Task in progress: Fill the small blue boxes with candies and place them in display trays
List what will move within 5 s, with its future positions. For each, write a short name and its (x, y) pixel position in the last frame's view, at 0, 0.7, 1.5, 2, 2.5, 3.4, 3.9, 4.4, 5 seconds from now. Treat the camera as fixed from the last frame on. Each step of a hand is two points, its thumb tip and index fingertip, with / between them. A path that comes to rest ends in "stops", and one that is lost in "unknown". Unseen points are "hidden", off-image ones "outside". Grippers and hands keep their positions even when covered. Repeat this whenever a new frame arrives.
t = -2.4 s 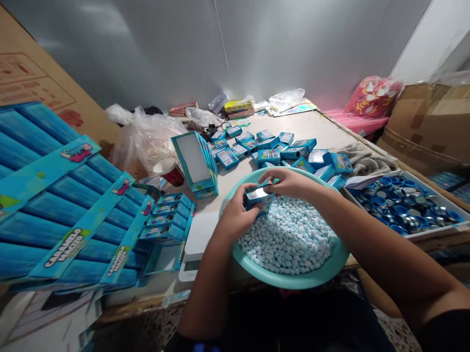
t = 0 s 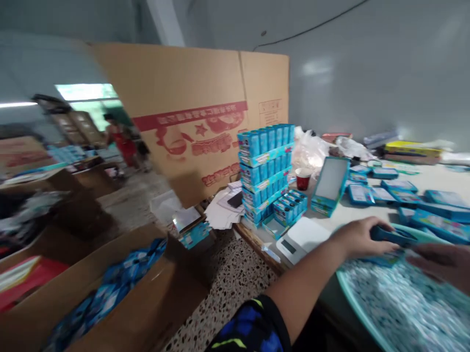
small blue candy box: (391, 241) (384, 230) (393, 235) (389, 234) (388, 233) (392, 242) (362, 210) (315, 216) (315, 217)
left hand: (405, 252)/(392, 230) (399, 241)/(400, 220) (399, 242)/(401, 223) (398, 243)/(403, 224) (400, 244)/(404, 224) (399, 251)/(411, 233) (369, 218)/(360, 200) (319, 216)/(307, 207) (270, 224)/(262, 221)
right hand: (402, 252)/(413, 263) (417, 229)/(404, 222) (440, 228)/(424, 224) (421, 233)/(414, 235) (419, 235)/(410, 238) (410, 250)/(398, 240) (439, 221)/(422, 220) (383, 273)/(378, 257) (404, 268)/(406, 273)

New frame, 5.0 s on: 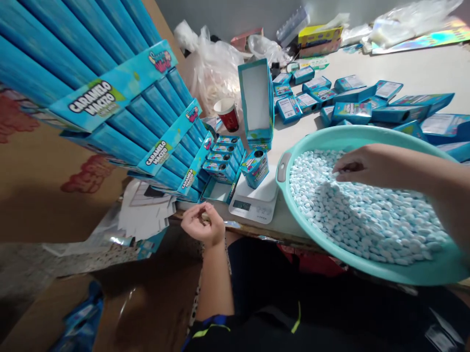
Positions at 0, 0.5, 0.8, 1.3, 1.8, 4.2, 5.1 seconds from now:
small blue candy box: (255, 168) (255, 168) (255, 168) (289, 127) (309, 152) (314, 163) (318, 162)
left hand: (207, 207)/(195, 211) (209, 205)/(208, 207) (233, 193)/(218, 187) (307, 139)/(285, 111) (325, 159)/(319, 135) (331, 175)/(326, 146) unknown
right hand: (336, 178)/(337, 181) (335, 173)/(333, 174) (328, 168)/(320, 167) (329, 171)/(321, 170) (339, 144)/(330, 141) unknown

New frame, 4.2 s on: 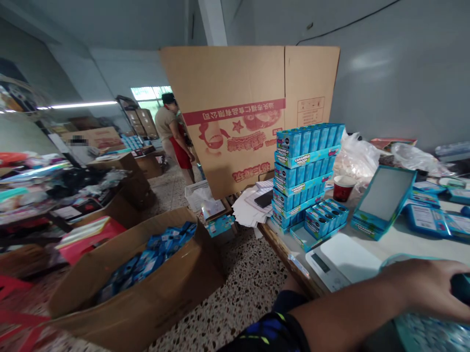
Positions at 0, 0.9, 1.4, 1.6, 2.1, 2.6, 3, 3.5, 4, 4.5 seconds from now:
small blue candy box: (461, 288) outside outside outside (442, 241) (355, 232) (356, 236) (356, 236) (356, 236) (363, 246)

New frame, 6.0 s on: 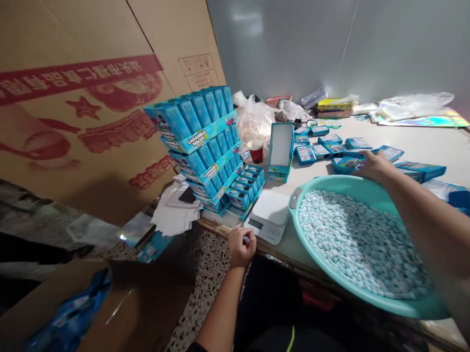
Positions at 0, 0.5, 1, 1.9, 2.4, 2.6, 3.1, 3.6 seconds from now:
small blue candy box: (349, 165) (338, 213) (337, 182) (332, 183) (341, 192) (344, 194) (346, 199) (346, 199)
handful of pale blue candies: hidden hidden hidden (347, 213) (379, 183) (379, 182) (372, 183) (368, 185)
left hand: (251, 233)/(253, 234) (364, 221)/(360, 193) (351, 196)/(336, 177) (341, 193)/(334, 174) (347, 204)/(347, 187) (347, 205)/(350, 190) stops
right hand: (350, 168)/(358, 151) (377, 221)/(337, 193) (337, 229)/(338, 211) (336, 221)/(336, 215) (380, 165)/(389, 168) (384, 165)/(389, 170) (377, 168)/(383, 171) (375, 170)/(380, 172)

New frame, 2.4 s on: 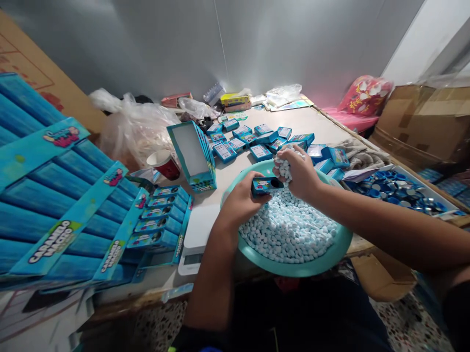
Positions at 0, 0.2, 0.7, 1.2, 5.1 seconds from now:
small blue candy box: (265, 186) (267, 187) (270, 190) (270, 190) (267, 197)
left hand: (271, 197)/(266, 181) (272, 199)/(268, 183) (274, 202)/(271, 185) (274, 202)/(270, 185) (253, 231)/(241, 220)
right hand: (277, 155)/(285, 155) (280, 154)/(286, 156) (277, 158)/(282, 159) (276, 160)/(281, 160) (219, 298)/(205, 304)

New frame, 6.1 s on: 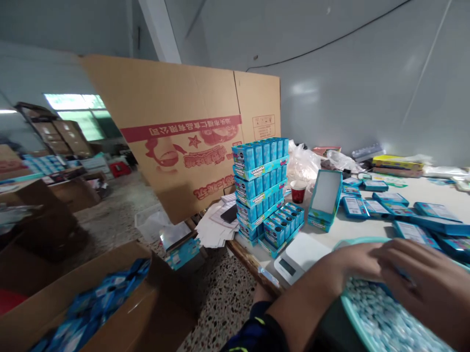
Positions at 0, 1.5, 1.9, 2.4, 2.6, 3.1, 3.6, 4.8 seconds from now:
small blue candy box: hidden (384, 235) (379, 228) (381, 233) (382, 235) (388, 239) (407, 262) (405, 258)
handful of pale blue candies: hidden hidden hidden hidden hidden (421, 268) (448, 243) (437, 240)
left hand: (390, 274)/(384, 260) (397, 232)/(373, 215) (395, 229)/(366, 212) (399, 236)/(375, 216) (403, 240)/(378, 218) (404, 253)/(385, 228) (420, 281)/(410, 254) (418, 276)/(405, 247)
right hand: (374, 269)/(360, 266) (418, 244)/(397, 222) (424, 255)/(402, 237) (363, 294)/(374, 262) unknown

